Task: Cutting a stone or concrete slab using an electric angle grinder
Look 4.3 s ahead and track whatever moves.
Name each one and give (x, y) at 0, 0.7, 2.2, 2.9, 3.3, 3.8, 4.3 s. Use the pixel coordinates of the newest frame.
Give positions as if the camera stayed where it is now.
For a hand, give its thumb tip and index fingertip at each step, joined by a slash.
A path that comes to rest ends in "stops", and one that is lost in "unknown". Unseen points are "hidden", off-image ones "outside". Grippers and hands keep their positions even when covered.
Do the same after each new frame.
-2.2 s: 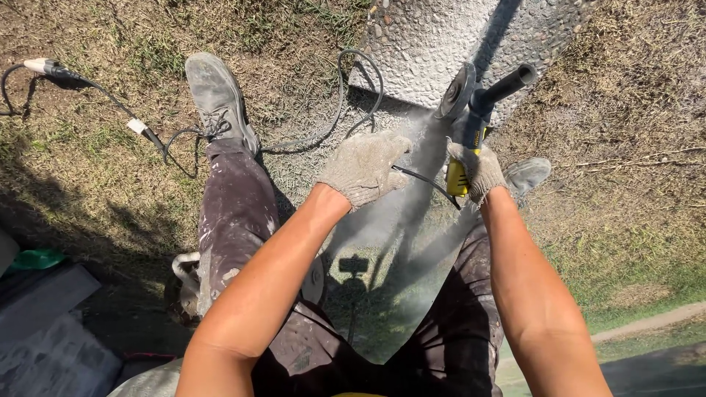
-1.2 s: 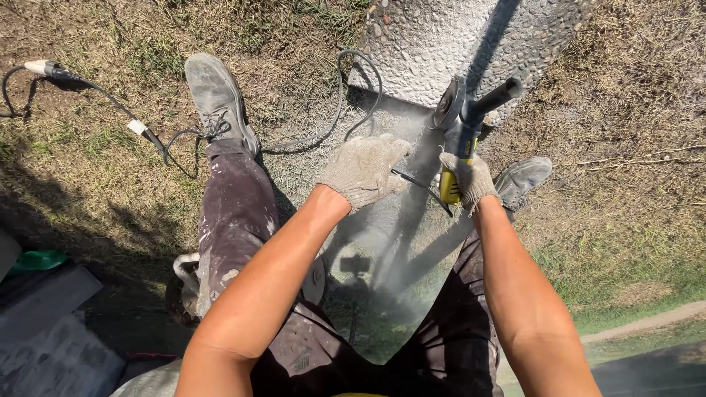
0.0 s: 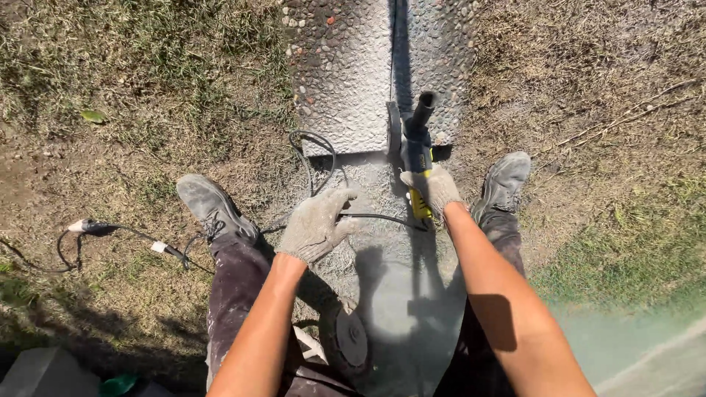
yellow and black angle grinder: (416, 154) (423, 123) (427, 115) (429, 68) (431, 67) (429, 94) (425, 89)
black power cord: (346, 215) (354, 200) (354, 201) (355, 187) (353, 185) (351, 194) (347, 194)
left hand: (365, 224)/(360, 192) (371, 211)/(361, 184) (369, 212)/(359, 185) (367, 210)/(361, 178) (363, 208)/(354, 180) stops
right hand: (413, 177)/(424, 177) (419, 146)/(426, 152) (407, 136)/(421, 138) (412, 92)/(428, 98) (418, 88)/(433, 93) (416, 113)/(426, 113) (412, 112)/(423, 111)

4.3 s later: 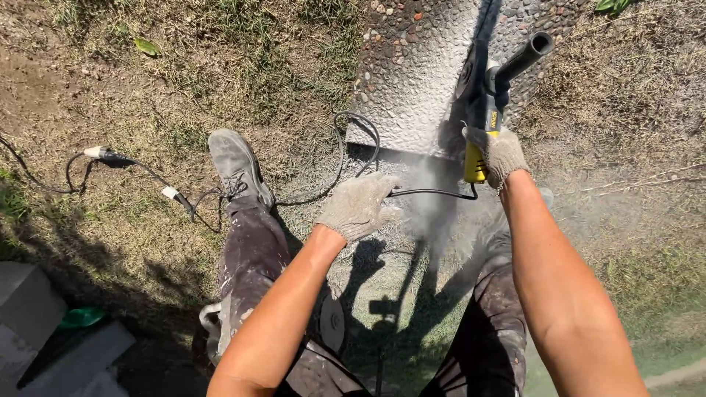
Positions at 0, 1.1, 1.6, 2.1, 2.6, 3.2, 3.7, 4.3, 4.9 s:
yellow and black angle grinder: (484, 112) (479, 128) (474, 134) (472, 134) (471, 139) (467, 149) (465, 156) (462, 162) (457, 170)
black power cord: (395, 194) (394, 199) (393, 200) (391, 201) (391, 202) (390, 203) (392, 208) (393, 210) (392, 214)
right hand: (467, 131)/(475, 133) (449, 146)/(459, 146) (448, 151)/(457, 152) (450, 150)/(459, 151) (446, 153)/(452, 158) (447, 165)/(453, 171) (446, 173)/(453, 177) (444, 179)/(451, 182) (438, 186)/(447, 188)

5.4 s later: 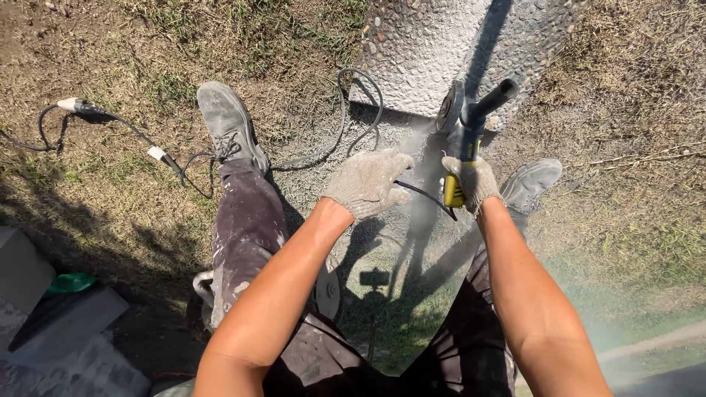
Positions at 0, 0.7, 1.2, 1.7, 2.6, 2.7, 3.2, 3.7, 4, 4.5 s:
yellow and black angle grinder: (464, 142) (459, 153) (458, 156) (473, 138) (497, 100) (502, 91) (525, 45) outside outside (491, 103)
black power cord: (402, 183) (400, 188) (404, 188) (417, 177) (428, 162) (431, 158) (427, 148) (423, 141) (417, 143) (402, 175)
left hand: (405, 198)/(404, 166) (410, 200)/(409, 169) (422, 208)/(419, 168) (429, 189)/(430, 157) (440, 177)/(434, 146) (440, 177)/(434, 144) (434, 174)/(432, 141) (433, 170)/(427, 134) (425, 173)/(421, 138) (410, 201)/(407, 163)
right hand: (444, 159)/(453, 162) (439, 170)/(447, 171) (433, 172)/(444, 172) (450, 159)/(455, 163) (481, 121)/(483, 130) (479, 109)/(483, 118) (499, 72)/(508, 81) (526, 5)/(532, 17) (510, 22)/(519, 32) (465, 122)/(474, 124)

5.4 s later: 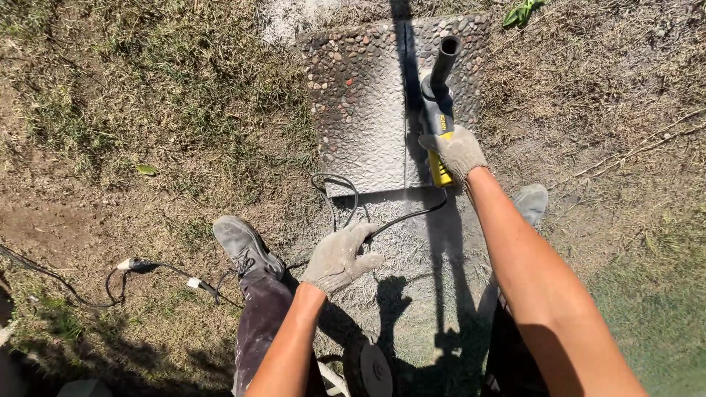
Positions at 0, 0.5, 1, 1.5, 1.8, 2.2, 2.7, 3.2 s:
yellow and black angle grinder: (438, 115) (437, 88) (455, 189) (450, 80) (441, 76) (435, 77) (434, 82) (429, 90)
black power cord: (375, 233) (369, 230) (391, 308) (363, 246) (360, 237) stops
left hand: (386, 261)/(377, 227) (382, 257)/(373, 223) (402, 341)/(392, 303) (364, 262)/(358, 244) (366, 254)/(357, 235) (363, 252)/(355, 231) (366, 255)/(355, 236) (365, 260)/(356, 240)
right hand: (420, 137)/(436, 141) (423, 114)/(439, 117) (438, 208)/(447, 209) (429, 109)/(443, 106) (426, 101)/(439, 102) (417, 105)/(432, 106) (419, 106)/(433, 106) (415, 114)/(429, 114)

